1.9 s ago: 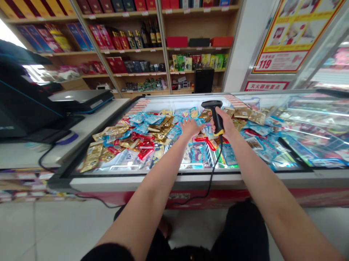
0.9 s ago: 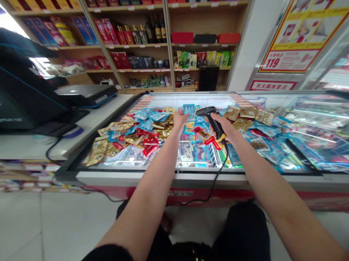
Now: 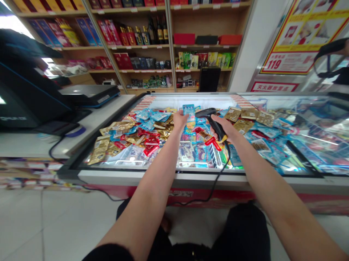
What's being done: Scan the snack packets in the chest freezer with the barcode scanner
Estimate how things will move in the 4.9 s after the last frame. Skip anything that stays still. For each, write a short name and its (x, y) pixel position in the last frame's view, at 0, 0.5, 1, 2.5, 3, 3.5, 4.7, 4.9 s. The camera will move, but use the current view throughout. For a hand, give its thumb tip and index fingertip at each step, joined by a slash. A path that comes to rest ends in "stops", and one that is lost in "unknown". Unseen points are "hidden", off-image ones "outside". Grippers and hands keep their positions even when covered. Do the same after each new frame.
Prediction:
black barcode scanner: (213, 121) (212, 121) (209, 121) (225, 114) (217, 117) (215, 118) stops
light blue snack packet: (189, 112) (188, 112) (161, 108) (159, 116) (159, 116) (159, 116) (159, 116) hidden
blue snack packet with brown window: hidden hidden hidden (211, 117) (194, 116) (193, 115) (182, 115) (165, 114)
left hand: (187, 115)/(187, 114) (187, 115)/(187, 113) (159, 110)/(155, 103) (208, 124)/(204, 119) (191, 119)/(190, 117) (190, 119)/(190, 117) (178, 113)/(177, 111) (158, 110)/(157, 108)
right hand: (211, 115)/(208, 123) (210, 115)/(208, 124) (207, 114)/(206, 124) (225, 106)/(219, 113) (217, 110)/(212, 118) (215, 112)/(211, 120) (214, 111)/(208, 120) (213, 111)/(208, 121)

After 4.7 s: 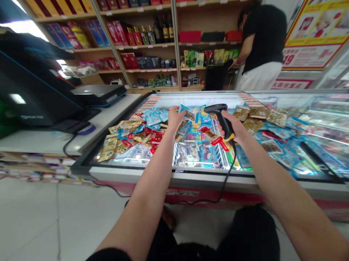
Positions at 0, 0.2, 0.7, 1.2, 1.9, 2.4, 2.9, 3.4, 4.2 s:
blue snack packet with brown window: (188, 114) (171, 113) (148, 115) (145, 120) stops
red snack packet: (209, 133) (209, 133) (209, 133) (209, 133) (211, 127) (203, 116) (202, 115) (202, 114) (199, 113)
left hand: (184, 112)/(183, 110) (164, 109)/(163, 107) (153, 119)/(145, 116) (189, 118)/(185, 110) (211, 130)/(205, 123) (201, 121)/(197, 119) (201, 119)/(196, 119) (201, 118)/(196, 119) (197, 115)/(194, 109)

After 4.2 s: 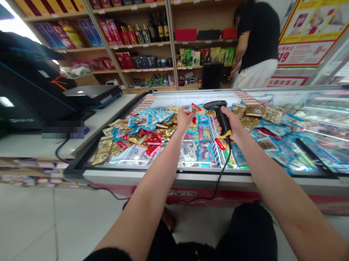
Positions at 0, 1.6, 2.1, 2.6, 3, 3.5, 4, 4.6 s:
black barcode scanner: (220, 115) (238, 109) (235, 110) (221, 116) (219, 115) (216, 116) stops
red snack packet: (195, 112) (153, 115) stops
gold snack packet: hidden hidden (222, 121) (205, 121) (190, 116) stops
left hand: (193, 115)/(190, 109) (226, 113)/(223, 106) (222, 121)/(222, 121) (204, 127)/(202, 123) (190, 117)/(188, 113) (188, 116)/(188, 112) stops
right hand: (221, 105)/(214, 115) (248, 99)/(235, 107) (244, 98)/(232, 108) (223, 105)/(216, 115) (217, 109)/(214, 116) (216, 111)/(212, 119) stops

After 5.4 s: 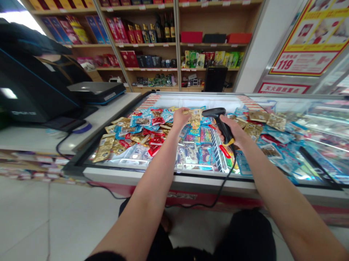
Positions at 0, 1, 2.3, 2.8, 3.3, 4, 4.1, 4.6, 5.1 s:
black barcode scanner: (220, 121) (221, 120) (228, 117) (223, 119) stops
gold snack packet: (195, 117) (168, 113) (167, 113) (167, 113) (167, 113) (167, 113) (167, 113) (167, 113) hidden
red snack packet: (213, 128) (213, 128) hidden (198, 111) (196, 110) (196, 110) (195, 110) (190, 109) (168, 111)
left hand: (189, 116)/(190, 111) (179, 112)/(178, 107) unknown
right hand: (219, 116)/(216, 124) (220, 114)/(216, 122) (229, 109)/(223, 118) (223, 112)/(218, 121) (220, 114)/(215, 124) (220, 115)/(214, 123) (220, 115)/(214, 123) (221, 114)/(215, 123) (223, 113)/(217, 122)

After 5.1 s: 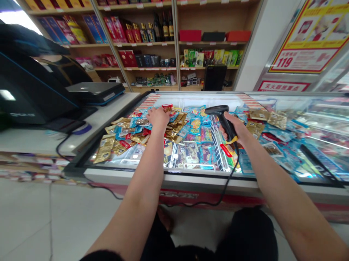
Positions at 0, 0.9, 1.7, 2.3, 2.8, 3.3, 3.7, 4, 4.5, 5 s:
black barcode scanner: (223, 119) (242, 110) (227, 116) stops
red snack packet: (167, 110) (158, 114) (158, 114) (158, 114) (158, 114) (158, 114) (158, 114) (158, 114) (158, 114) hidden
gold snack packet: hidden (227, 121) (198, 116) (197, 114) (197, 113) (196, 113) (196, 113) (196, 113) (196, 113) (170, 107)
left hand: (168, 111)/(165, 111) (230, 127)/(222, 124) (197, 118)/(194, 115) (196, 115)/(193, 113) (195, 115)/(193, 113) (193, 113)/(191, 111) (193, 114)/(191, 111) (192, 113)/(191, 110) (193, 113)/(191, 110) (169, 106)/(166, 101)
right hand: (223, 112)/(217, 121) (248, 97)/(231, 107) (228, 108)/(221, 117) stops

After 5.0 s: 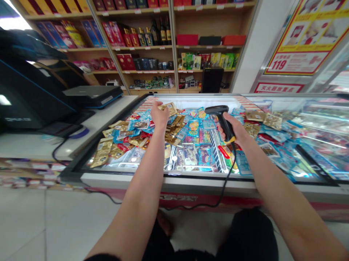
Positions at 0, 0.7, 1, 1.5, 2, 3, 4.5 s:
black barcode scanner: (222, 119) (226, 118) (230, 117) (229, 117) (224, 120) (222, 120) (236, 113)
gold snack packet: (168, 109) (161, 116) (161, 116) (161, 116) (161, 116) (161, 116) hidden
light blue snack packet: hidden hidden (210, 124) (211, 120) (200, 114) (197, 113) (168, 119)
left hand: (167, 109)/(164, 104) (187, 115)/(186, 112) (212, 125)/(203, 123) (206, 122)/(205, 121) (195, 117)/(195, 116) (193, 117)/(193, 115) (207, 121)/(204, 119)
right hand: (223, 112)/(216, 121) (226, 110)/(220, 119) (231, 108)/(225, 117) (229, 109)/(225, 117) (224, 113)/(219, 122) (222, 112)/(218, 123) (239, 102)/(228, 112)

